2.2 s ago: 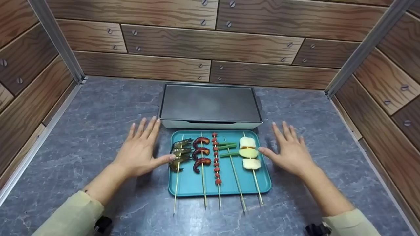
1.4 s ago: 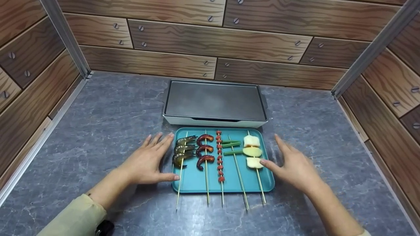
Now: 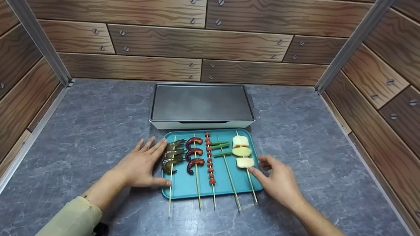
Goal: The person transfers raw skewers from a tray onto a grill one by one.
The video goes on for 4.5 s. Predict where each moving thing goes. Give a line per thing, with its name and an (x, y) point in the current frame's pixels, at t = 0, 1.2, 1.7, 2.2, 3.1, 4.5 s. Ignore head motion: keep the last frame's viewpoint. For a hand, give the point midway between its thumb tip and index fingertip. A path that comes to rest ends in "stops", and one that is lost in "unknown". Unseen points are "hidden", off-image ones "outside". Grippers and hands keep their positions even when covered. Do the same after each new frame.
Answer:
skewer with white and pale green vegetable chunks: (243, 154) (243, 154) (243, 154) (243, 155) (243, 154) (243, 144)
right hand: (257, 165) (254, 179) (252, 180) (251, 181) (252, 180) (257, 172)

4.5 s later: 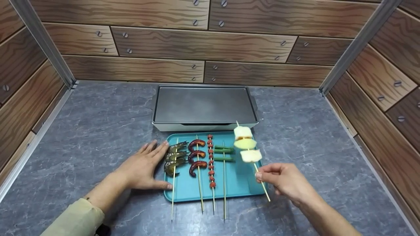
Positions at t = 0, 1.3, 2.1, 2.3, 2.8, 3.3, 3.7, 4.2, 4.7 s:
skewer with white and pale green vegetable chunks: (246, 146) (242, 107) (244, 104) stops
right hand: (260, 175) (252, 133) (253, 128) stops

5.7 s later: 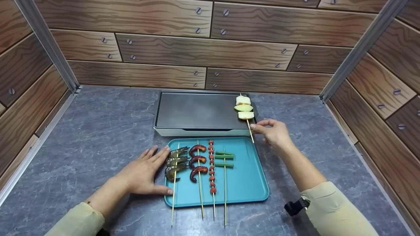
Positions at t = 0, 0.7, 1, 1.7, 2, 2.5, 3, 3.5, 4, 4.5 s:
right hand: (258, 129) (264, 127) (266, 127) (270, 122) (266, 127) (251, 151) (243, 168) (238, 178) (234, 183) (232, 186)

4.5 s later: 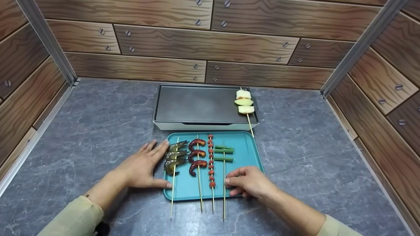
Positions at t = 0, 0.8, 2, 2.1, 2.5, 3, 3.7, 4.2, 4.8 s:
skewer with thin green peppers: (224, 165) (224, 165) (224, 165) (224, 165) (224, 165) (225, 165) (226, 159) (228, 156) (229, 148)
right hand: (231, 180) (228, 183) (227, 186) (228, 186) (228, 186) (230, 184) (232, 181) (233, 178) (235, 169)

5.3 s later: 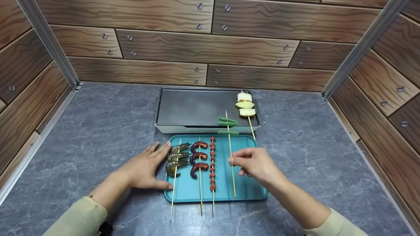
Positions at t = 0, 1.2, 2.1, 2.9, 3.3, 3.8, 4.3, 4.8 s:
skewer with thin green peppers: (229, 138) (227, 111) (229, 107) stops
right hand: (235, 161) (232, 133) (233, 126) (231, 124) stops

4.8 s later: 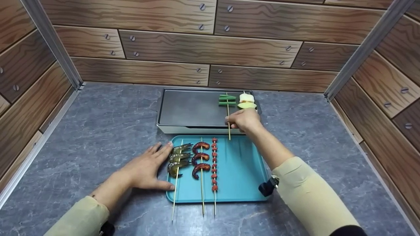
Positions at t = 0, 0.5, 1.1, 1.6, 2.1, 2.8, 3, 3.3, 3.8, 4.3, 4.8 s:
right hand: (233, 123) (233, 122) (235, 121) (236, 120) (237, 117) (239, 115) (239, 116) (240, 119) (251, 135) (257, 159) (257, 167)

